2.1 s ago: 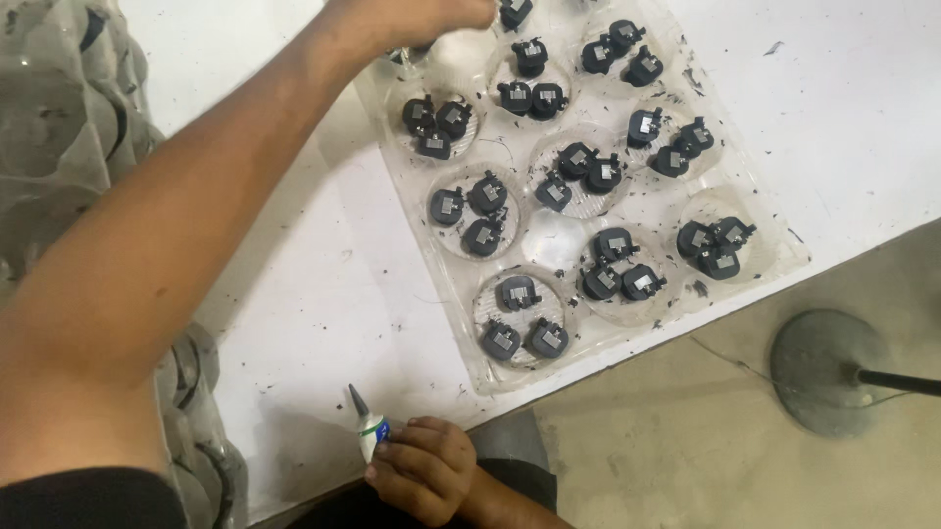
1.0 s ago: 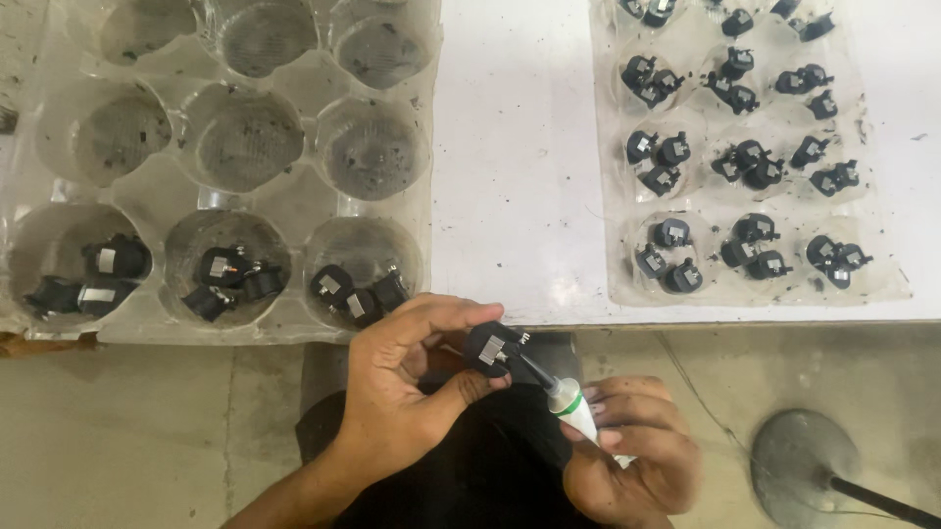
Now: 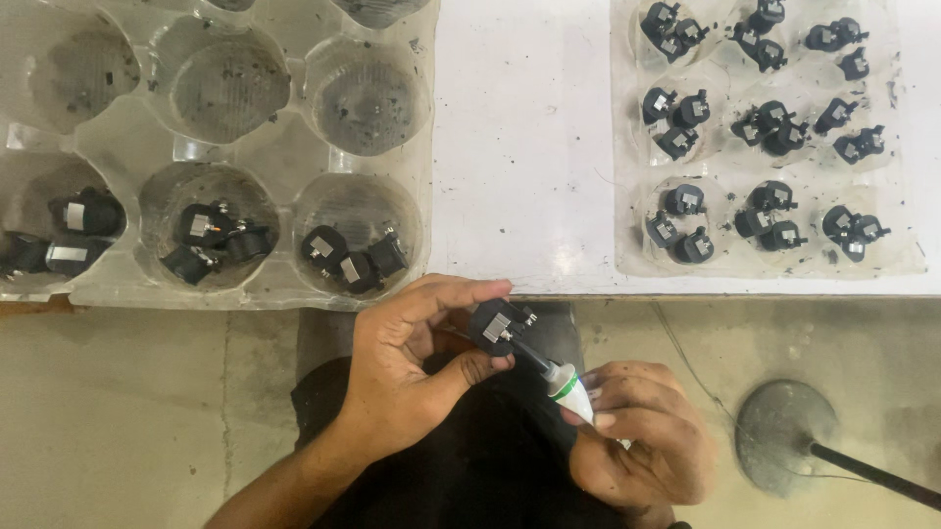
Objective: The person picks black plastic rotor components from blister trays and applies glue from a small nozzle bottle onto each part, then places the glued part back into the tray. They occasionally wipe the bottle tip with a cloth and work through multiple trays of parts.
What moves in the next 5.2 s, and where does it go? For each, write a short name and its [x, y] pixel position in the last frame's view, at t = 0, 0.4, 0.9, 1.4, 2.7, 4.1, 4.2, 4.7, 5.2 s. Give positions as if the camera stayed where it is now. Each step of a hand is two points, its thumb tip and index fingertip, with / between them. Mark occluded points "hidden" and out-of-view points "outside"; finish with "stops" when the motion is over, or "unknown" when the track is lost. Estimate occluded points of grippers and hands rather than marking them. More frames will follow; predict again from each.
white glue tube with nozzle: [568, 389] [565, 395] [583, 391] [583, 388] [527, 284] [583, 287] [598, 320] [594, 377] [589, 368]
black plastic rotor part: [498, 325] [494, 327] [522, 351] [521, 349] hidden hidden hidden hidden hidden
black plastic rotor part: hidden hidden hidden hidden hidden [461, 251] [466, 286] [524, 297] [529, 309]
left hand: [504, 359]/[506, 291] [508, 358]/[505, 291] [515, 375]/[532, 322] [507, 369]/[532, 327] outside [491, 288]/[496, 221] [490, 319]/[494, 254] [531, 328]/[538, 260] [529, 339]/[540, 275]
right hand: [588, 400]/[613, 407] [581, 399]/[610, 413] [589, 396]/[637, 413] [591, 391]/[631, 404] [519, 308]/[538, 307] [578, 297]/[607, 308] [595, 327]/[630, 342] [589, 386]/[632, 402] [597, 372]/[629, 387]

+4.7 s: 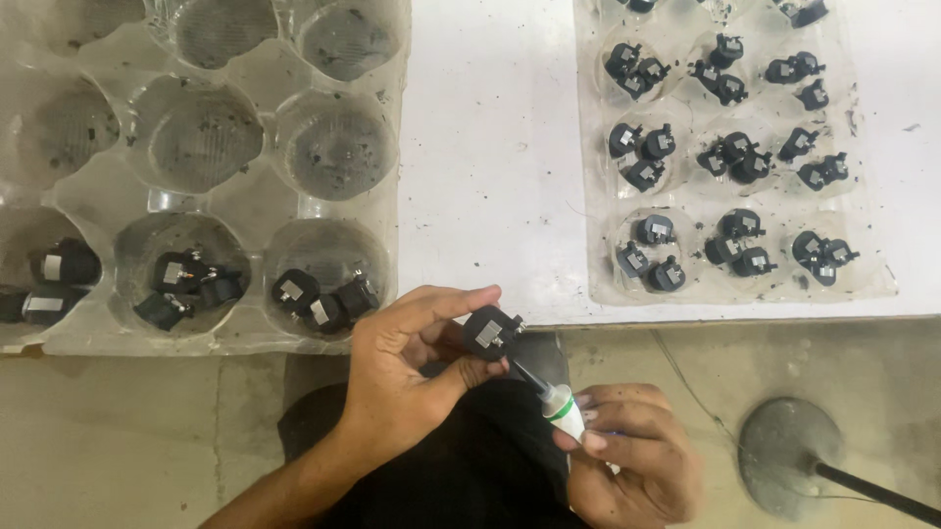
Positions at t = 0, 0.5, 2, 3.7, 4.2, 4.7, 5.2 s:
white glue tube with nozzle: [562, 410] [557, 401] [586, 401] [498, 314] [525, 288] [540, 319] [212, 426]
black plastic rotor part: [488, 332] [494, 343] [528, 365] hidden hidden hidden hidden
left hand: [497, 362]/[500, 296] [496, 373]/[503, 310] [520, 390]/[539, 347] unknown
right hand: [559, 418]/[597, 436] [566, 404]/[594, 420] [584, 398]/[624, 421] [488, 341]/[507, 331] [517, 298]/[533, 303] [533, 327]/[556, 336] [219, 434]/[224, 432]

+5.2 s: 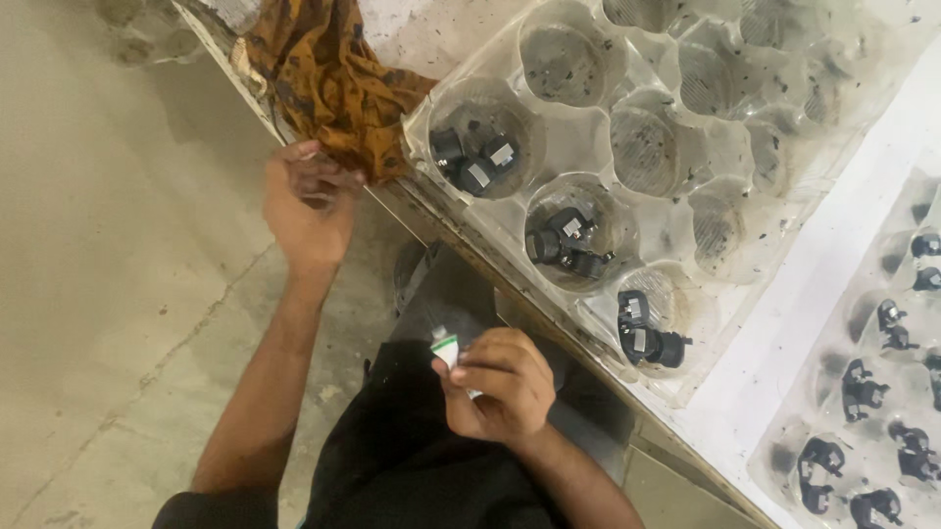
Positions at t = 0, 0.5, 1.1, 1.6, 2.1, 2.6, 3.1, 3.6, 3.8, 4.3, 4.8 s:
white glue tube with nozzle: [447, 351] [391, 239] [377, 234] [380, 250] [395, 279] [398, 288] [394, 295] [401, 296] [401, 297] [395, 306] [399, 313]
stained orange cloth: [335, 85] [334, 95] [311, 105] [322, 132] [336, 158] [351, 182] [363, 191] [370, 192] [387, 228] [422, 267] [443, 282]
left hand: [354, 175]/[321, 155] [329, 186]/[310, 174] [338, 209]/[338, 214] [349, 217]/[345, 218] [363, 236]/[361, 232] [372, 245]/[361, 249] [373, 246]/[367, 250] [378, 254]/[368, 256] [379, 257]/[372, 252] [367, 257]/[364, 245] [371, 267]/[368, 256]
right hand: [438, 358]/[464, 369] [396, 255]/[419, 251] [381, 233]/[395, 228] [398, 259]/[398, 240] [382, 305]/[384, 293] [386, 298]/[378, 304] [407, 301]/[380, 320] [382, 315]/[381, 312] [380, 311]/[375, 310] [408, 328]/[386, 333] [409, 342]/[394, 333]

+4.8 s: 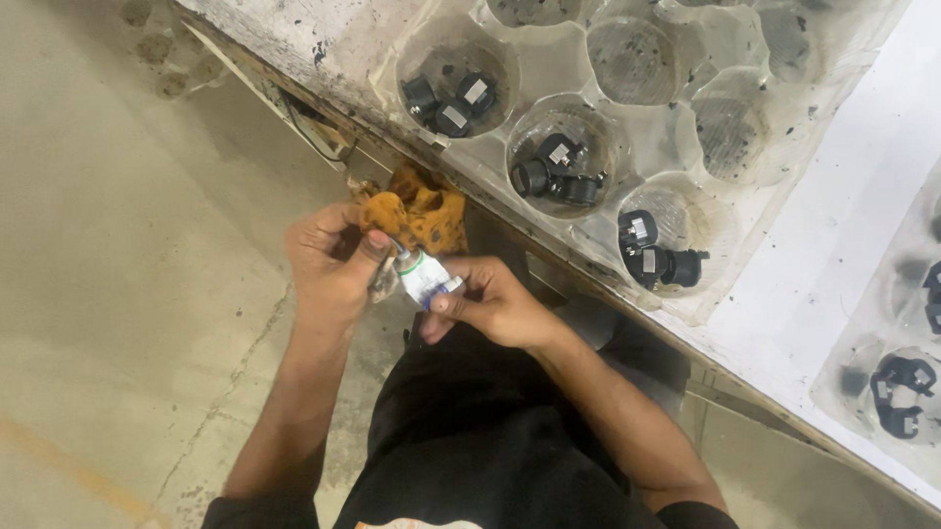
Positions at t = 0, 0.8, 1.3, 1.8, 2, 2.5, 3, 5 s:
white glue tube with nozzle: [422, 276] [424, 283] [426, 275] [435, 282] [433, 279] [441, 253] [476, 291] hidden
stained orange cloth: [416, 213] [424, 225] [419, 215] [421, 221] [423, 221] [405, 238] outside hidden
left hand: [383, 232]/[382, 224] [373, 231]/[384, 217] [375, 227]/[383, 215] [399, 264]/[381, 248] [411, 263]/[389, 258] [369, 219]/[364, 223] outside outside
right hand: [435, 302]/[421, 296] [451, 317]/[443, 308] [448, 302]/[448, 277] [462, 285]/[438, 279] [456, 274]/[439, 271] [443, 260]/[454, 242] [485, 300]/[484, 278] [718, 327]/[742, 340]

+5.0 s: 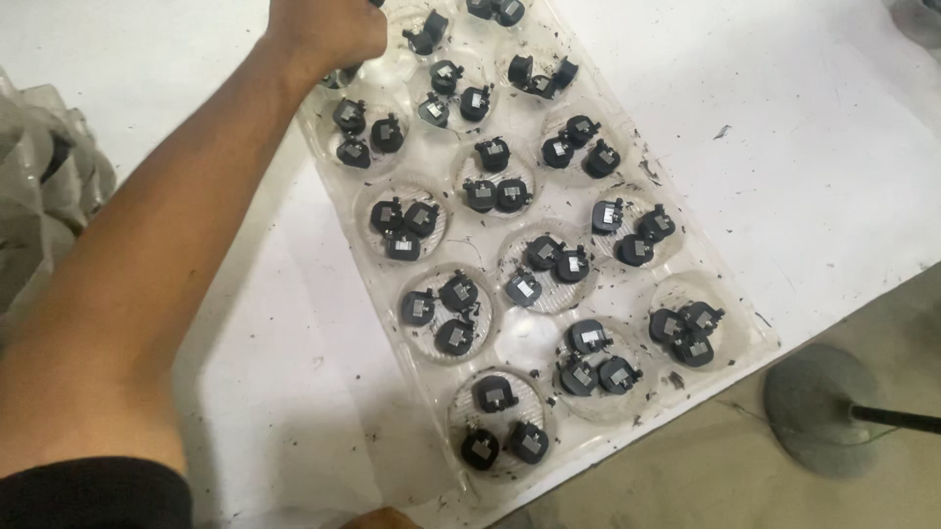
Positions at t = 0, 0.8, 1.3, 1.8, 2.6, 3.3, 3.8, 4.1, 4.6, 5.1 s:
white glue tube with nozzle: hidden [338, 519] outside outside outside outside outside outside [617, 480] [813, 272]
black plastic rotor part: hidden outside outside outside outside outside outside outside outside [340, 165]
left hand: [369, 20]/[372, 10] outside outside outside outside outside outside outside outside [354, 195]/[339, 149]
right hand: outside [353, 525]/[358, 526] outside outside outside outside outside outside [632, 498]/[674, 491] [805, 297]/[846, 271]

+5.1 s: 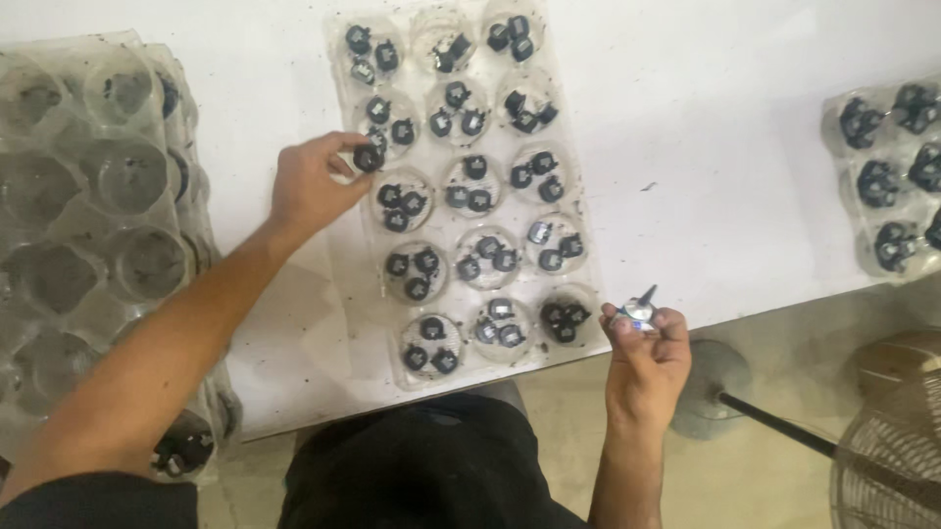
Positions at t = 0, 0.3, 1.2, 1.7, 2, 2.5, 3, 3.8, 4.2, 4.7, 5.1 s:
white glue tube with nozzle: [637, 312] [621, 259] [630, 242] [605, 256] [626, 242] [693, 225] [723, 181] [190, 120] [173, 119] [380, 74] [460, 70]
clear blister tray full of small parts: [469, 187] [469, 187] [469, 187] [468, 199] [497, 188] [578, 171] [591, 164] [578, 87] stops
mostly empty clear blister tray: [51, 279] [51, 279] [51, 279] [51, 279] [51, 279] [51, 279] [51, 279] [96, 270] [136, 259] [278, 197] [381, 183]
left hand: [373, 179]/[369, 144] [387, 81]/[393, 50] [408, 55]/[391, 23] [373, 262]/[368, 252] [399, 250]/[392, 235] [477, 223]/[472, 211] [465, 220]/[443, 201] [115, 485]/[92, 498] [112, 479]/[91, 484] [240, 410]/[213, 421] [368, 347]/[338, 356]
right hand: [625, 324]/[654, 315] [614, 276]/[627, 244] [612, 239]/[618, 233] [584, 250]/[582, 251] [603, 237]/[605, 241] [670, 220]/[670, 225] [690, 172]/[700, 165] [176, 139]/[171, 111] [176, 128]/[181, 106] [370, 81]/[377, 67] [448, 80]/[457, 61]

